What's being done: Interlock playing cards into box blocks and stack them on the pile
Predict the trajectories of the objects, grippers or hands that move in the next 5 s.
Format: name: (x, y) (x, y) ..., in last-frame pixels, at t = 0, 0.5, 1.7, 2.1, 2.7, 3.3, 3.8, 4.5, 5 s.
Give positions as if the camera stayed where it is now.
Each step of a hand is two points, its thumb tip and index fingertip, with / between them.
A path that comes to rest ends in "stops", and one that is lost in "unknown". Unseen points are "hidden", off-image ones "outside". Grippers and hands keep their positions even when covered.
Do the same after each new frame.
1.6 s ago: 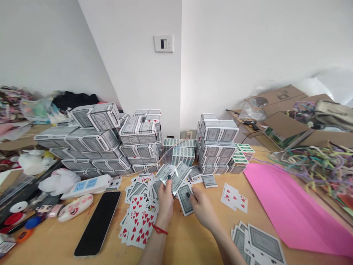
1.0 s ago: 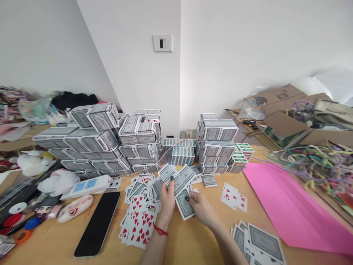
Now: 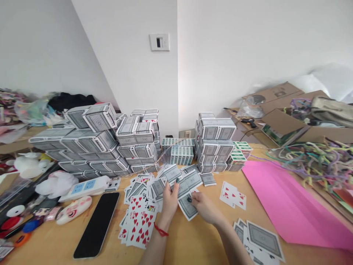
interlocked folded gray playing cards: (181, 179) (176, 176) (165, 186) (168, 187) (171, 189) (174, 189) (168, 188) (171, 189) (172, 190)
gray-backed playing card: (188, 205) (188, 194) (174, 206) stops
left hand: (177, 183)/(177, 187) (165, 180)/(168, 176) (145, 178)/(157, 172) (150, 178)/(163, 174) (153, 178)/(166, 176) (158, 177)/(169, 176) (151, 179)/(163, 174) (153, 178)/(165, 176) (154, 179)/(166, 176)
right hand: (189, 201)/(195, 205) (188, 194)/(187, 194) (174, 206)/(171, 208) (174, 205)/(175, 209) (175, 205)/(177, 209) (174, 208)/(171, 209) (174, 205)/(174, 211) (174, 206)/(176, 212) (173, 208)/(177, 217)

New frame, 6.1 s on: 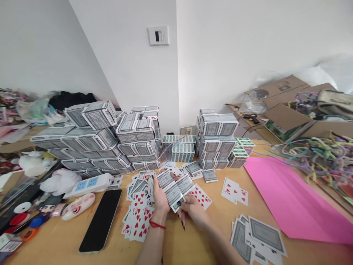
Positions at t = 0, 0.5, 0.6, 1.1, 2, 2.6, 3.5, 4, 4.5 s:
interlocked folded gray playing cards: (174, 186) (188, 176) (189, 175) (182, 179) (184, 185) (182, 184) (189, 189) (185, 186) (189, 188)
left hand: (158, 176)/(169, 172) (172, 180)/(169, 168) (170, 178)/(170, 168) (179, 181)/(179, 173) (189, 188)/(189, 189) (183, 182)/(184, 180) (196, 189)/(198, 189) (188, 185)/(189, 181) (192, 186)/(188, 177)
right hand: (177, 205)/(180, 214) (202, 182)/(197, 179) (204, 183)/(199, 178) (200, 187)/(199, 174) (196, 183)/(193, 185) (200, 180)/(191, 178) (204, 182)/(200, 188) (197, 184)/(190, 182) (202, 182)/(196, 186)

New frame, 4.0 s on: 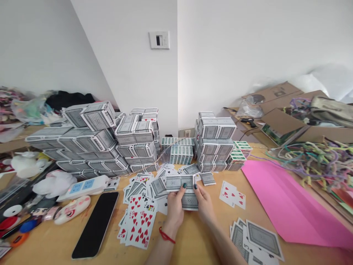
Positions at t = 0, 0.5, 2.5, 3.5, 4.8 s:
interlocked folded gray playing cards: (183, 188) (187, 191) (181, 200) (171, 189) (172, 189)
left hand: (186, 188)/(187, 183) (191, 189)/(187, 180) (187, 193)/(188, 188) (173, 182)/(171, 179) (173, 181)/(172, 179)
right hand: (195, 187)/(189, 185) (200, 185)/(194, 189) (193, 189)/(194, 187) (202, 212)/(201, 199) (206, 211)/(200, 202)

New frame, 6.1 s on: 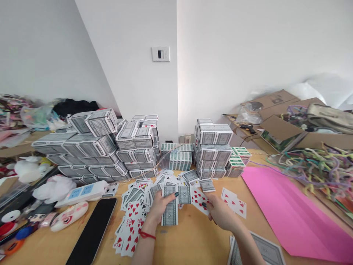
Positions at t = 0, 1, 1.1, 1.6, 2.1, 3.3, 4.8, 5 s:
right hand: (207, 205)/(205, 208) (205, 200)/(210, 207) (205, 196)/(208, 202) (207, 194)/(209, 201) (207, 197)/(209, 204) (203, 198)/(204, 206) (199, 196)/(201, 204) (200, 196)/(202, 205)

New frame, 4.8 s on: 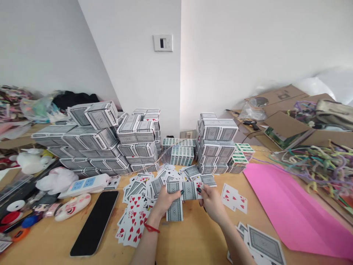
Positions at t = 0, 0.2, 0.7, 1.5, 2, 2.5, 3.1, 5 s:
interlocked folded gray playing cards: (178, 197) (178, 197) (178, 197) (178, 199) (178, 197) (179, 196) (181, 195) (185, 201)
red diamonds playing card: (199, 191) (200, 191) (199, 191) (199, 192) (198, 190) (197, 181) (198, 182) hidden
right hand: (200, 191)/(203, 199) (201, 191)/(203, 200) (200, 190)/(201, 200) (198, 193)/(193, 195) (198, 192)/(196, 195) (197, 187)/(195, 184) (203, 185)/(196, 182) unknown

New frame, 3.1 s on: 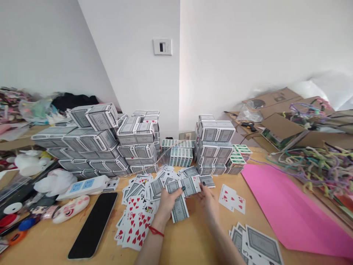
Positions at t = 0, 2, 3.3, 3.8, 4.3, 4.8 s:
interlocked folded gray playing cards: (180, 197) (184, 202) (185, 199) (177, 186) (186, 190) (168, 173)
left hand: (183, 189)/(181, 185) (189, 194)/(186, 186) (188, 192)/(186, 187) (173, 182)/(174, 174) (175, 188)/(178, 182) (160, 180)/(161, 174)

